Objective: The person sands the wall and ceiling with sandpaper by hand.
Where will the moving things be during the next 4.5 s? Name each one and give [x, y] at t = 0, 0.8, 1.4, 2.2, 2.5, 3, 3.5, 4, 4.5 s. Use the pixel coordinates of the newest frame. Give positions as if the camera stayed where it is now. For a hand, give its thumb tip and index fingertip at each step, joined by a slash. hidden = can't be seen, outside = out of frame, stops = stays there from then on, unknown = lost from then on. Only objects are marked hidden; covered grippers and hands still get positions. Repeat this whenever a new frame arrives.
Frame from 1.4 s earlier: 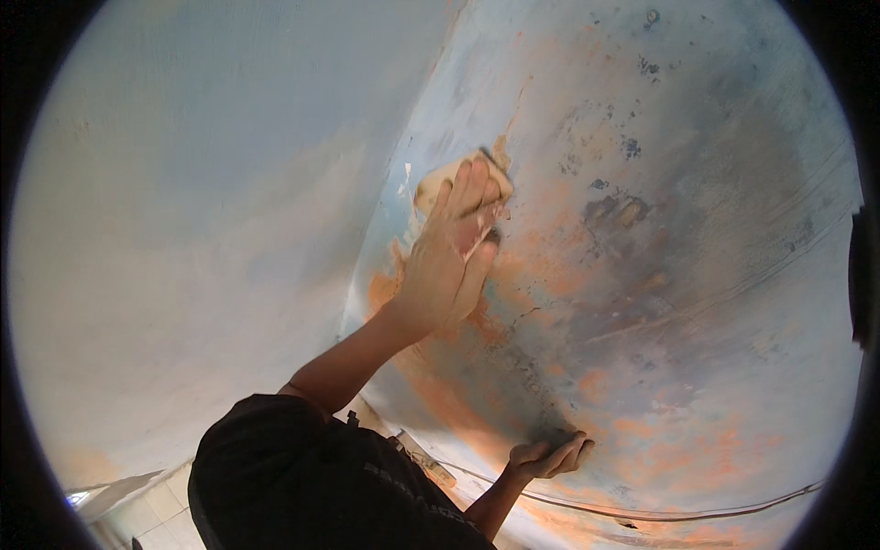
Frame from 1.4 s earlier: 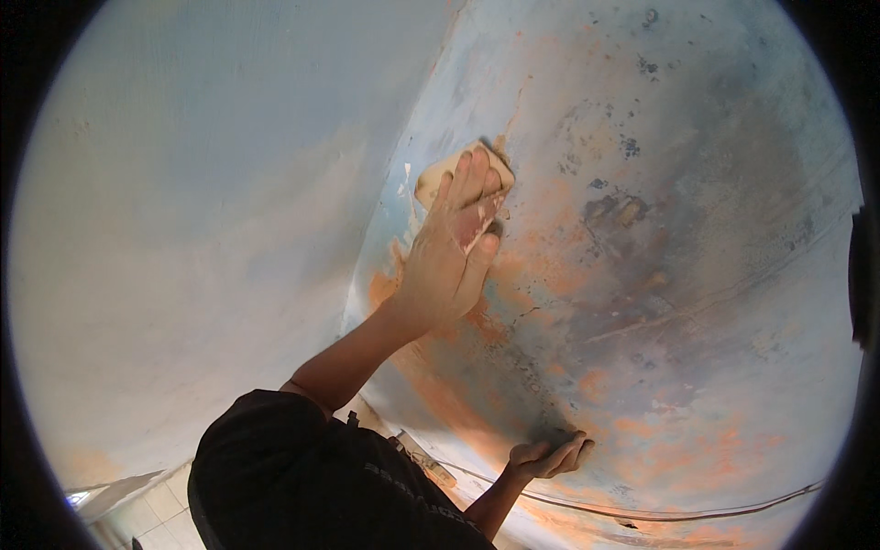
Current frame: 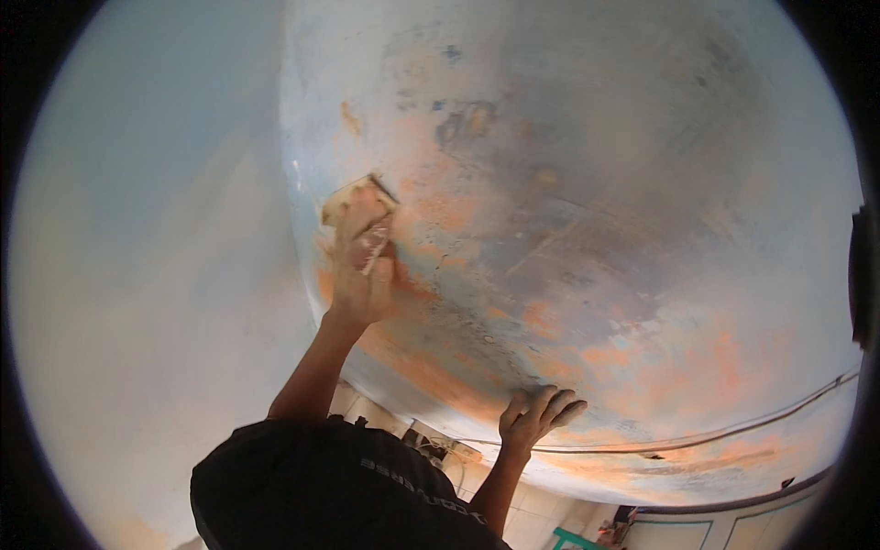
folded tan sandpaper: [362, 217] [455, 360] [488, 361] [615, 398] [603, 396] [616, 397] [609, 388] [623, 340] [595, 393]
left hand: [397, 258]/[401, 220] [458, 384]/[465, 350] [445, 379]/[464, 346] [396, 295]/[369, 249] [394, 297]/[367, 250] [396, 297]/[366, 248] [391, 294]/[362, 247] [397, 296]/[365, 249] [396, 314]/[352, 258]
right hand: [523, 394]/[558, 383] [450, 383]/[482, 371] [499, 377]/[517, 371] [624, 403]/[640, 412] [609, 398]/[614, 401] [612, 398]/[633, 398] [550, 375]/[626, 375] [592, 357]/[640, 327] [575, 383]/[600, 364]

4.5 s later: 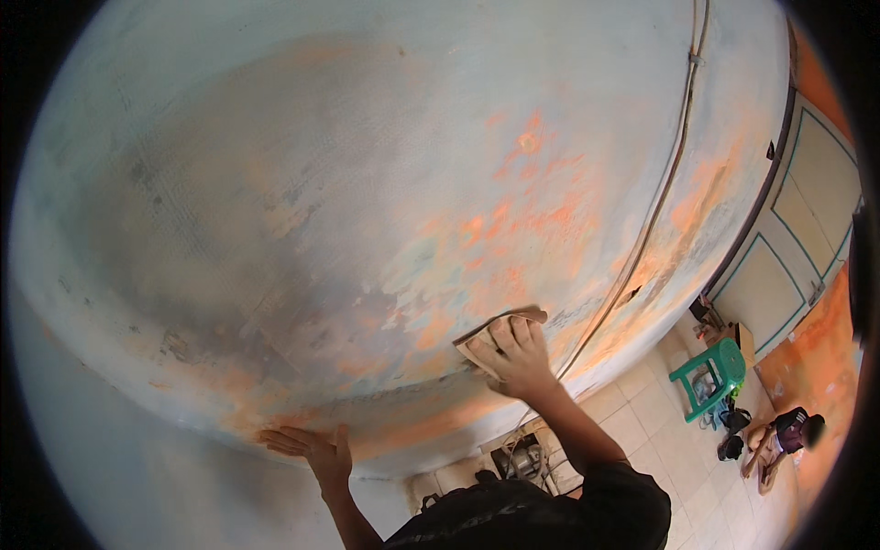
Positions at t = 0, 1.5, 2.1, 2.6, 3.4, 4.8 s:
folded tan sandpaper: [496, 335] [354, 351] [229, 307] [224, 307] [492, 392] [526, 355]
left hand: [343, 425]/[277, 427] [361, 428]/[291, 427] [356, 430]/[289, 428] [354, 434]/[288, 430] [353, 439]/[290, 434] [343, 436]/[283, 435]
right hand: [474, 346]/[472, 315] [366, 376]/[313, 385] [271, 366]/[198, 360] [264, 349]/[191, 346] [465, 410]/[471, 387] [494, 366]/[516, 334]

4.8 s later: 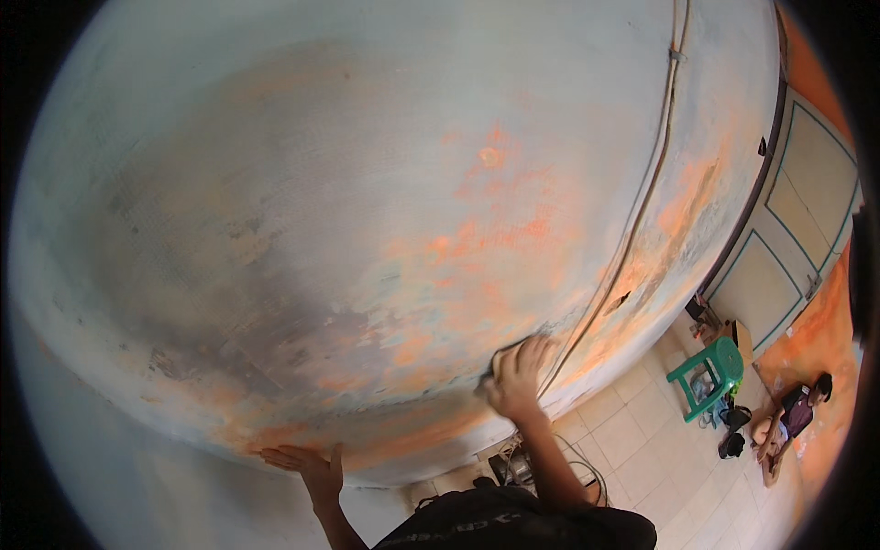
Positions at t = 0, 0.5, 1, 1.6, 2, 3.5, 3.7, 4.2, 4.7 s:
folded tan sandpaper: [514, 363] [539, 354] [495, 390] [460, 374] [332, 396] [487, 314] [471, 361] [548, 317] [499, 345]
left hand: [336, 446]/[276, 445] [335, 446]/[276, 445] [342, 438]/[289, 445] [335, 447]/[289, 446] [343, 444]/[299, 442] [339, 448]/[299, 446] [338, 449]/[293, 449] [326, 448]/[286, 458] [344, 429]/[304, 442]
right hand: [483, 375]/[504, 343] [517, 355]/[550, 322] [469, 393]/[509, 370] [426, 398]/[446, 360] [327, 426]/[308, 393] [452, 333]/[495, 276] [447, 373]/[480, 329] [518, 331]/[553, 293] [467, 370]/[473, 331]

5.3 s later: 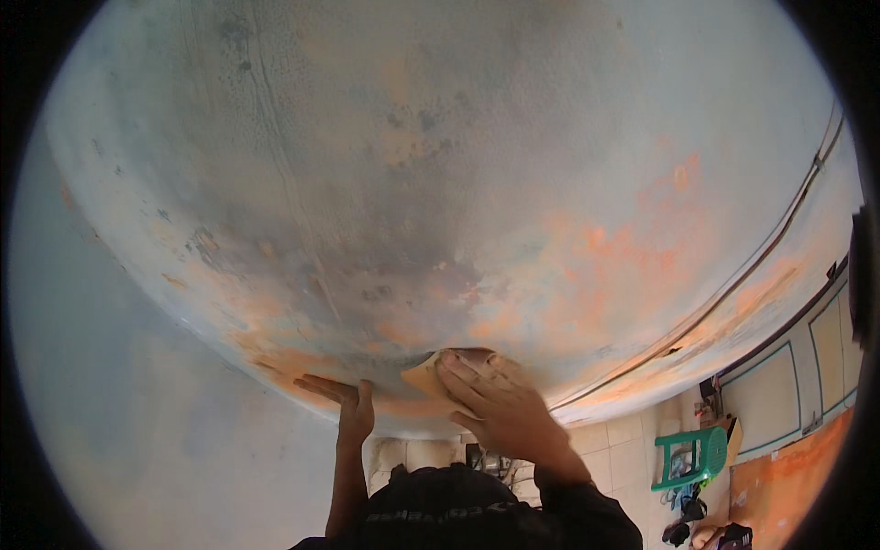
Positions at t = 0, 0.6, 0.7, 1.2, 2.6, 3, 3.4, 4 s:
folded tan sandpaper: [459, 374] [636, 346] [515, 337] [552, 338] [621, 383] [620, 381] [572, 392] [722, 312]
left hand: [366, 381]/[367, 374] [366, 378]/[358, 369] [368, 377]/[358, 367] [365, 380]/[346, 369] [358, 385]/[307, 373] unknown
right hand: [453, 417]/[440, 372] [567, 376]/[603, 327] [496, 368]/[503, 324] [535, 354]/[568, 309] [596, 380]/[618, 362] [599, 380]/[622, 368] [559, 423]/[568, 389] [703, 317]/[729, 290]

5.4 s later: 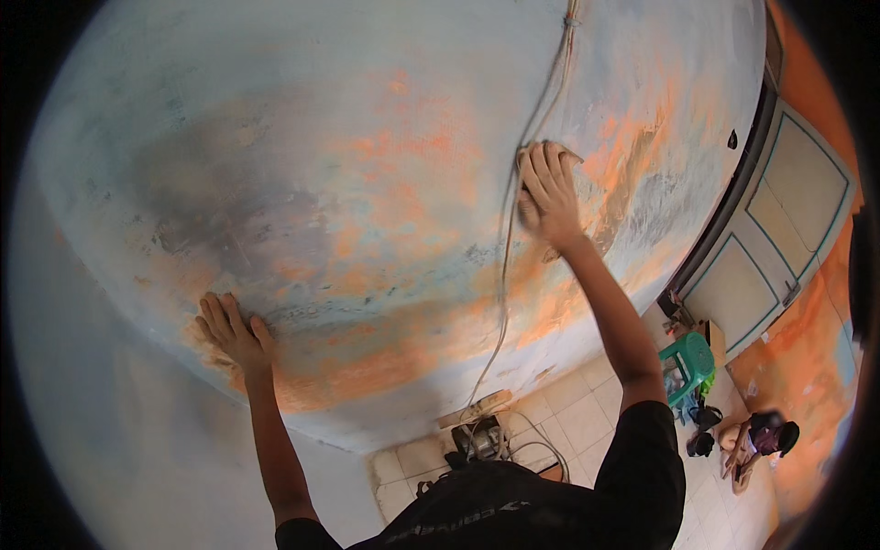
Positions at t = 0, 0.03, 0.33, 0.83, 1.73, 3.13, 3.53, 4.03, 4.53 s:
folded tan sandpaper: [547, 166] [551, 165] [637, 142] [659, 144] hidden [699, 139] [730, 154] [678, 200] [693, 191]
left hand: [253, 314]/[227, 291] [254, 315]/[228, 292] [256, 308]/[231, 284] [270, 313]/[236, 292] [479, 226]/[467, 190] [600, 205]/[602, 175] [605, 205]/[602, 176] [598, 208]/[596, 177] [598, 210]/[595, 179]
right hand: [541, 174]/[541, 145] [542, 178]/[538, 150] [618, 140]/[636, 119] [645, 139]/[659, 120] unknown

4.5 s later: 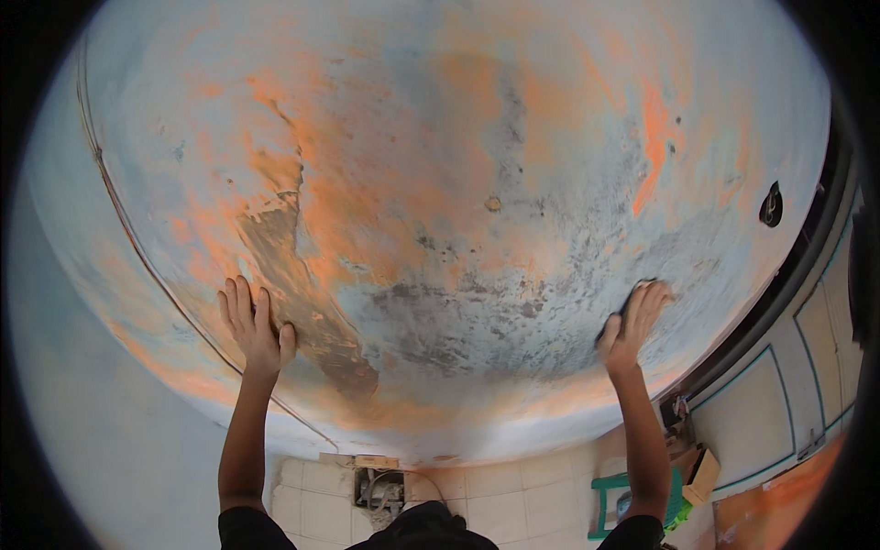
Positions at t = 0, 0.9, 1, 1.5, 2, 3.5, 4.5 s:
folded tan sandpaper: [643, 304] [699, 208] [694, 286] [707, 314] [669, 327] [757, 278] [728, 331]
left hand: [284, 325]/[259, 285] [300, 328]/[256, 298] [314, 339]/[264, 314] [376, 362]/[317, 356] [411, 354]/[352, 353] [615, 364]/[574, 356] [654, 365]/[626, 358]
right hand: [620, 313]/[642, 282] [675, 228]/[695, 189] [705, 281]/[715, 259] [696, 308]/[714, 295] [646, 342]/[656, 313] [743, 290]/[751, 267] [713, 343]/[723, 321]

